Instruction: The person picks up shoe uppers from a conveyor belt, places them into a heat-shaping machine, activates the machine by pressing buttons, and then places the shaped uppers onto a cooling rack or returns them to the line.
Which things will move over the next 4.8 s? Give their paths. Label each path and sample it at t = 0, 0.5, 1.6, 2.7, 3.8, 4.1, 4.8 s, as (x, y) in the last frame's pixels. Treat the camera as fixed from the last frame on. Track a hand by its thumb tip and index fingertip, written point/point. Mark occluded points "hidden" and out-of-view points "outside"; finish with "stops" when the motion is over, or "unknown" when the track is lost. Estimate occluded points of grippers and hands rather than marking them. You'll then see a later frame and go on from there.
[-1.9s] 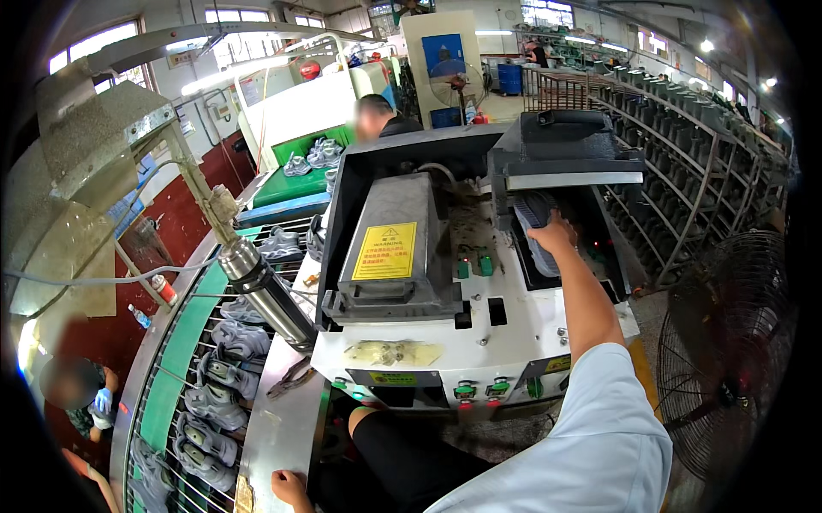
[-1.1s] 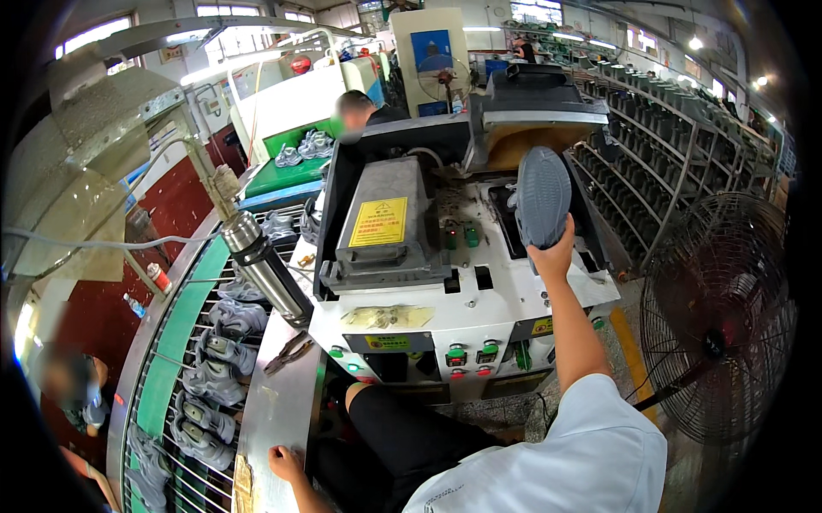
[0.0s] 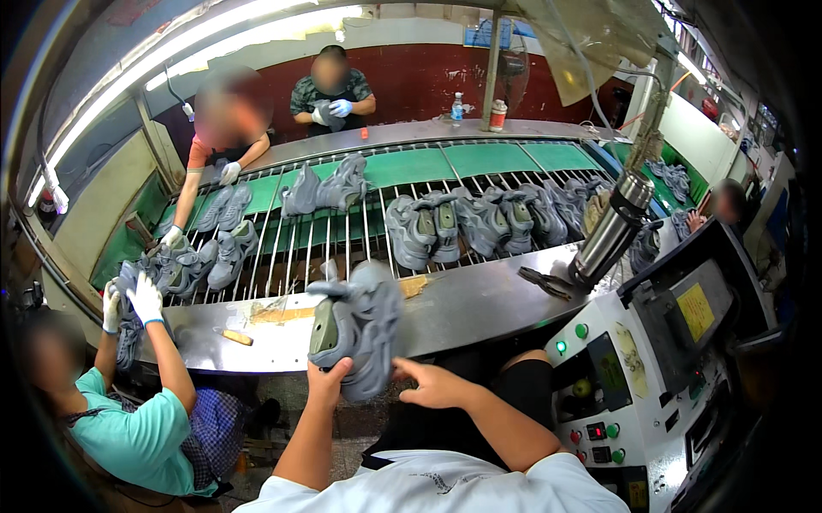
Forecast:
gray sneaker: (356, 328) (355, 290) (391, 237) stops
gray sneaker: (343, 183) (343, 183) (350, 179) (543, 388) (722, 428) stops
left hand: (349, 361)/(333, 335) (364, 329)/(335, 303) (369, 194)/(359, 192) (480, 332)/(458, 341) (466, 331)/(465, 325) (449, 325)/(450, 320) (599, 467)/(592, 467)
right hand: (404, 396)/(392, 361) (461, 350)/(458, 343) (418, 290)/(423, 288) (584, 361)/(558, 333) (735, 411)/(736, 418) (723, 416)/(733, 423) outside

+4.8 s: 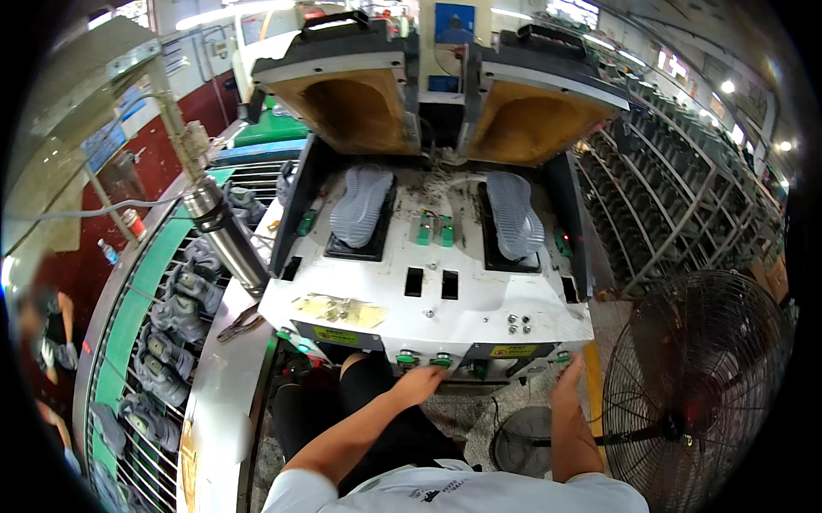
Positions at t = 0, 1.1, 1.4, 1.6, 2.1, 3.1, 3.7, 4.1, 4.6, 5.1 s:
gray sneaker: (361, 206) (392, 200) (371, 196) (362, 229) (191, 489) (210, 504) (210, 504) (210, 504) (192, 490) (144, 440)
gray sneaker: hidden (149, 449) (149, 449) (149, 449) (149, 449) (151, 454) (119, 427) (235, 408) (330, 414) (329, 411)
left hand: (442, 375)/(442, 377) (242, 466)/(244, 470) (238, 465)/(239, 468) (258, 449)/(253, 446) (206, 507)/(191, 502) outside outside outside (224, 502)/(206, 512) (165, 445)/(152, 453)
right hand: (572, 353)/(569, 361) (380, 187)/(413, 171) (368, 218)/(405, 193) (355, 258)/(385, 232) (229, 500)/(219, 493) (143, 449)/(165, 431) (123, 402)/(126, 408) (284, 389)/(270, 335) (372, 399)/(368, 354) (377, 405)/(376, 356)

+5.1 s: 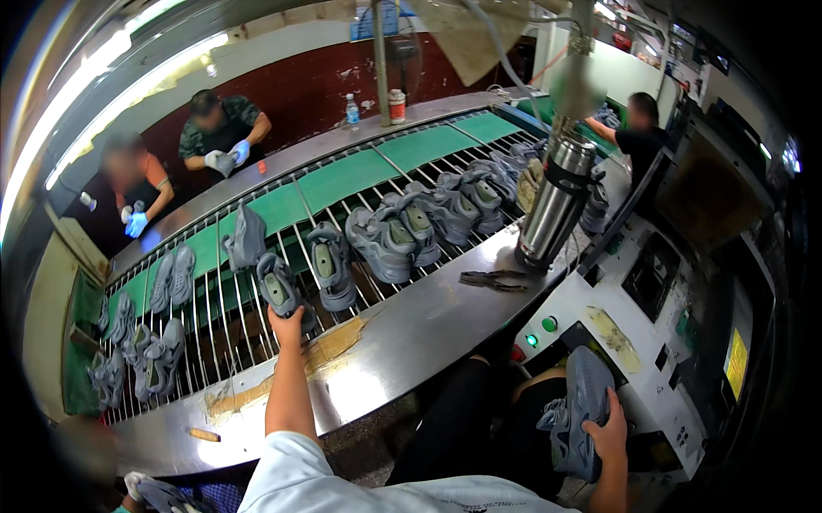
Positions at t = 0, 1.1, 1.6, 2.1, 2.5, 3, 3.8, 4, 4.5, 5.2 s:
gray sneaker: hidden (727, 354) (727, 354) (727, 354) (735, 346) (724, 352) (695, 388) (599, 390) (247, 405) (246, 369)
gray sneaker: (279, 287) hidden (296, 287) stops
gray sneaker: (581, 413) (682, 296) (661, 263) (678, 273) (678, 273) (678, 273) hidden hidden hidden hidden
left hand: (299, 307)/(271, 301) (396, 333)/(386, 343) (396, 340)/(389, 354) (425, 338)/(426, 334) (530, 328)/(529, 325) (408, 369)/(411, 370) (499, 446)/(501, 423) (502, 472)/(496, 414) (271, 434)/(233, 428) (254, 403)/(225, 386)
right hand: (587, 427)/(614, 387) (684, 304)/(700, 284) (660, 250)/(681, 252) (652, 301)/(668, 286) (711, 376)/(723, 366) (722, 344)/(737, 339) (664, 415)/(678, 398) (592, 439)/(592, 401) (427, 476)/(411, 468) (484, 423)/(484, 421)

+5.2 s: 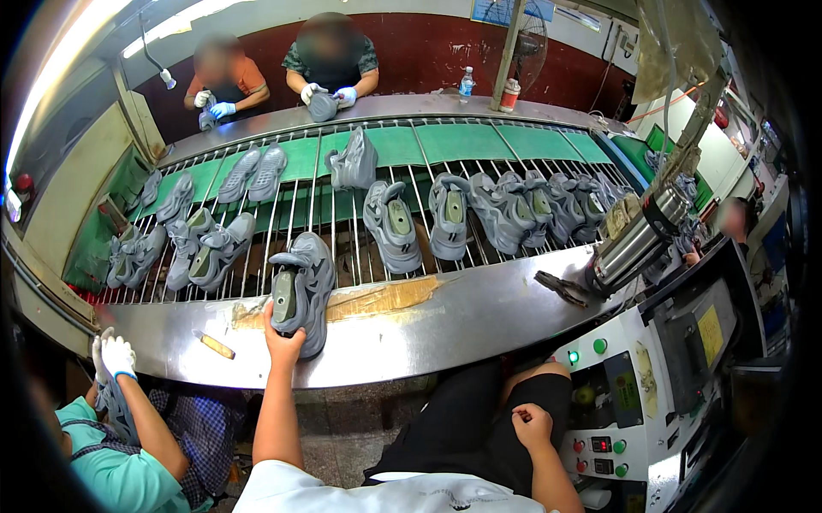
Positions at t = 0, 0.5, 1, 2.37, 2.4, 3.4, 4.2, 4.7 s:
gray sneaker: (303, 290) (324, 241) (333, 223) (354, 227) stops
gray sneaker: (352, 160) (352, 160) (352, 160) (376, 130) (383, 127) hidden (714, 427) (720, 434)
left hand: (302, 327)/(275, 301) (322, 259)/(296, 244) (332, 251)/(314, 230) (298, 253)/(299, 272) (296, 254)/(298, 272) (460, 327)/(446, 327) (492, 350)/(478, 360) (581, 457)/(575, 454)
right hand: (517, 414)/(517, 412) (505, 402)/(505, 400) (460, 230)/(456, 220) (378, 118)/(404, 103) (387, 118)/(413, 101) unknown

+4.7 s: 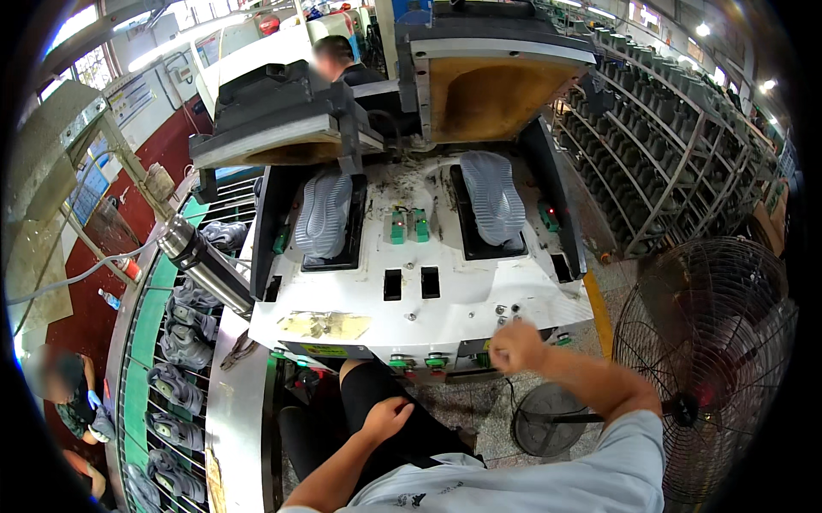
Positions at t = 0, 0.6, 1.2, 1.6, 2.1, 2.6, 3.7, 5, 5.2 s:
gray sneaker: (324, 212) (324, 212) (324, 212) (324, 212) (324, 212) (355, 202) (209, 507) (176, 491) (173, 490)
left hand: (411, 406)/(409, 406) (538, 446)/(540, 443) (550, 454)/(549, 454) (532, 454)/(524, 454) (368, 436)/(368, 433) (250, 496)/(254, 500) outside (197, 497)/(183, 507) (193, 495)/(180, 506)
right hand: (494, 341)/(500, 334) (497, 388)/(506, 385) (443, 392)/(450, 389) (417, 395)/(423, 390) (324, 333)/(320, 325) (333, 193)/(360, 164) (248, 498)/(232, 495) (323, 428)/(321, 427) (271, 429)/(269, 428)

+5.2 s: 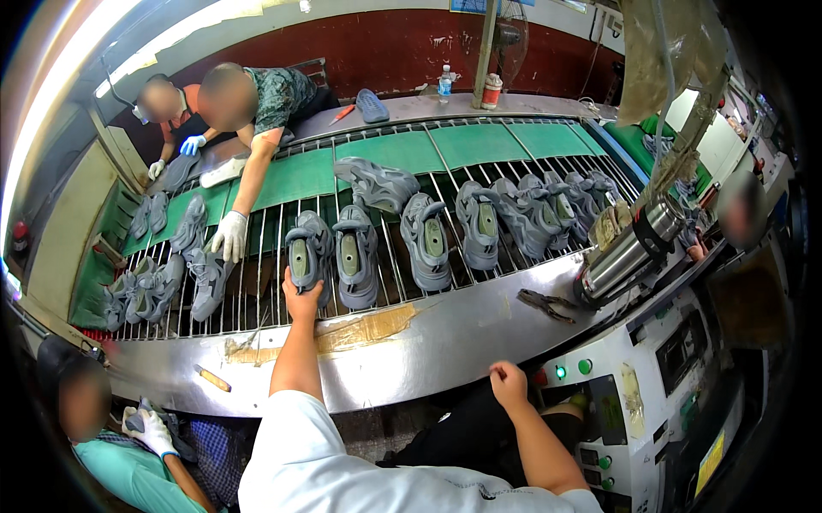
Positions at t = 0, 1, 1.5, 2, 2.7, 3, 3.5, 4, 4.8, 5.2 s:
gray sneaker: (376, 183) (381, 187) (383, 176) (434, 325) (658, 442) (709, 371) (696, 343) (713, 369) (713, 369) hidden
left hand: (320, 283)/(286, 267) (362, 208)/(353, 207) (370, 159)/(373, 168) (378, 297)/(395, 283) (537, 406)/(520, 407) (442, 371)/(430, 379) (455, 380)/(442, 389) (474, 366)/(473, 360) (418, 370)/(418, 373) (411, 377)/(412, 380)
right hand: (495, 373)/(494, 370) (473, 343)/(477, 343) (469, 341)/(475, 342) (462, 351)/(456, 350) (645, 448)/(645, 423) (712, 371)/(721, 369) (694, 332)/(710, 340) (683, 395)/(695, 389) (704, 443)/(717, 447) unknown

